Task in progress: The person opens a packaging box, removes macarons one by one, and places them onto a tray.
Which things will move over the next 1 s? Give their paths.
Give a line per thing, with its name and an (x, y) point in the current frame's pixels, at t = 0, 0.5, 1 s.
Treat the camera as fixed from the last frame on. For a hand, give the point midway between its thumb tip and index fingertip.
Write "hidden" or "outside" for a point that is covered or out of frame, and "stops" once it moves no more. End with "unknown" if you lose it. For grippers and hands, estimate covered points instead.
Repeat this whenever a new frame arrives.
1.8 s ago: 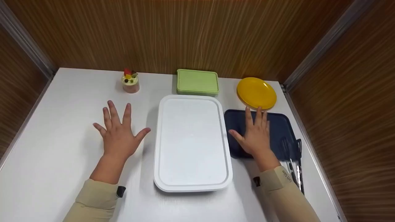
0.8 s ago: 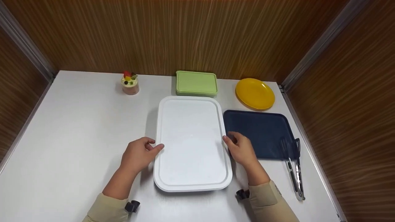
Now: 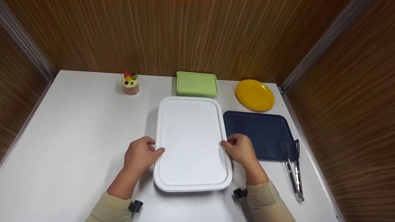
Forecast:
white rectangular plastic lid: (192, 142) (188, 141) (168, 136)
left hand: (162, 145) (157, 142) (136, 138)
right hand: (228, 141) (224, 139) (208, 137)

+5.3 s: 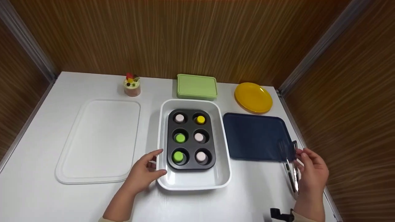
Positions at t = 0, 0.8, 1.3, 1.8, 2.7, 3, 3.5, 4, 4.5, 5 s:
metal tongs: (292, 168) (292, 168) (291, 167) (286, 159) (252, 140) (237, 140) (217, 146) (205, 153) (200, 158) (199, 159)
right hand: (304, 149) (299, 172) (295, 173) (295, 167) (266, 153) (253, 153) (235, 155) (223, 160) (218, 164) (218, 164)

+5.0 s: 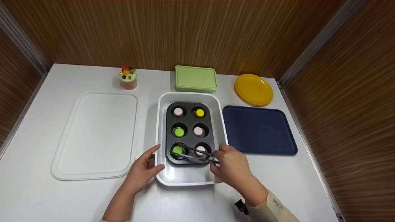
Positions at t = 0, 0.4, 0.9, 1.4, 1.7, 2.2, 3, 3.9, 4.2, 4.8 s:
metal tongs: (198, 155) (198, 155) (204, 151) (214, 141) (225, 133) (244, 122) (248, 121) (249, 121) (247, 118) (235, 116)
green macaron: (177, 150) (177, 150) (181, 144) (191, 129) (203, 120) (225, 107) (234, 110) stops
right hand: (218, 158) (217, 159) (221, 156) (232, 147) (242, 141) (259, 132) (262, 129) (262, 129) (262, 128) (249, 126)

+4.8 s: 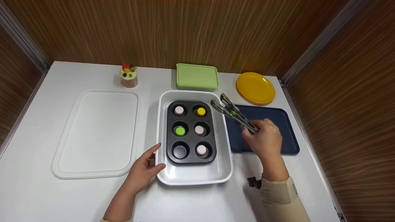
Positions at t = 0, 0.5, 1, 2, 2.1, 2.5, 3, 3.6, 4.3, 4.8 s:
metal tongs: (236, 115) (217, 119) (200, 126) (196, 132) (196, 132) (195, 132) (201, 128) (229, 113) (262, 111) (269, 116)
green macaron: (180, 131) (180, 131) (180, 131) (180, 131) (180, 131) (180, 130) (184, 121) (212, 103) (250, 101) (258, 109)
right hand: (251, 125) (234, 128) (218, 133) (214, 139) (213, 139) (212, 140) (218, 135) (245, 121) (275, 120) (281, 124)

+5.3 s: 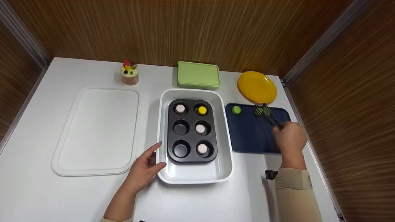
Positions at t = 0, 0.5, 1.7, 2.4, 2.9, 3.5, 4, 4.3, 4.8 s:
metal tongs: (270, 118) (271, 117) (236, 96) (203, 101) (196, 107) (193, 113) (192, 113) (192, 113) (196, 108)
right hand: (282, 128) (283, 126) (249, 107) (219, 110) (213, 117) (210, 120) (209, 121) (209, 121) (213, 119)

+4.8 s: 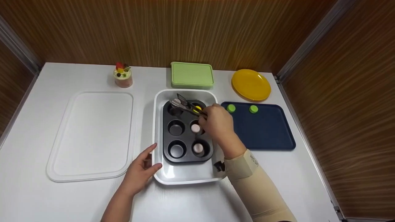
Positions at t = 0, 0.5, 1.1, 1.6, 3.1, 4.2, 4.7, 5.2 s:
metal tongs: (190, 108) (209, 100) (248, 95) (273, 99) (285, 116) (275, 118) (259, 124) (238, 136)
pale pink macaron: (176, 102) (194, 91) (234, 82) (261, 86) (275, 110) stops
right hand: (208, 118) (225, 109) (263, 104) (288, 108) (296, 125) (289, 129) (275, 135) (255, 148)

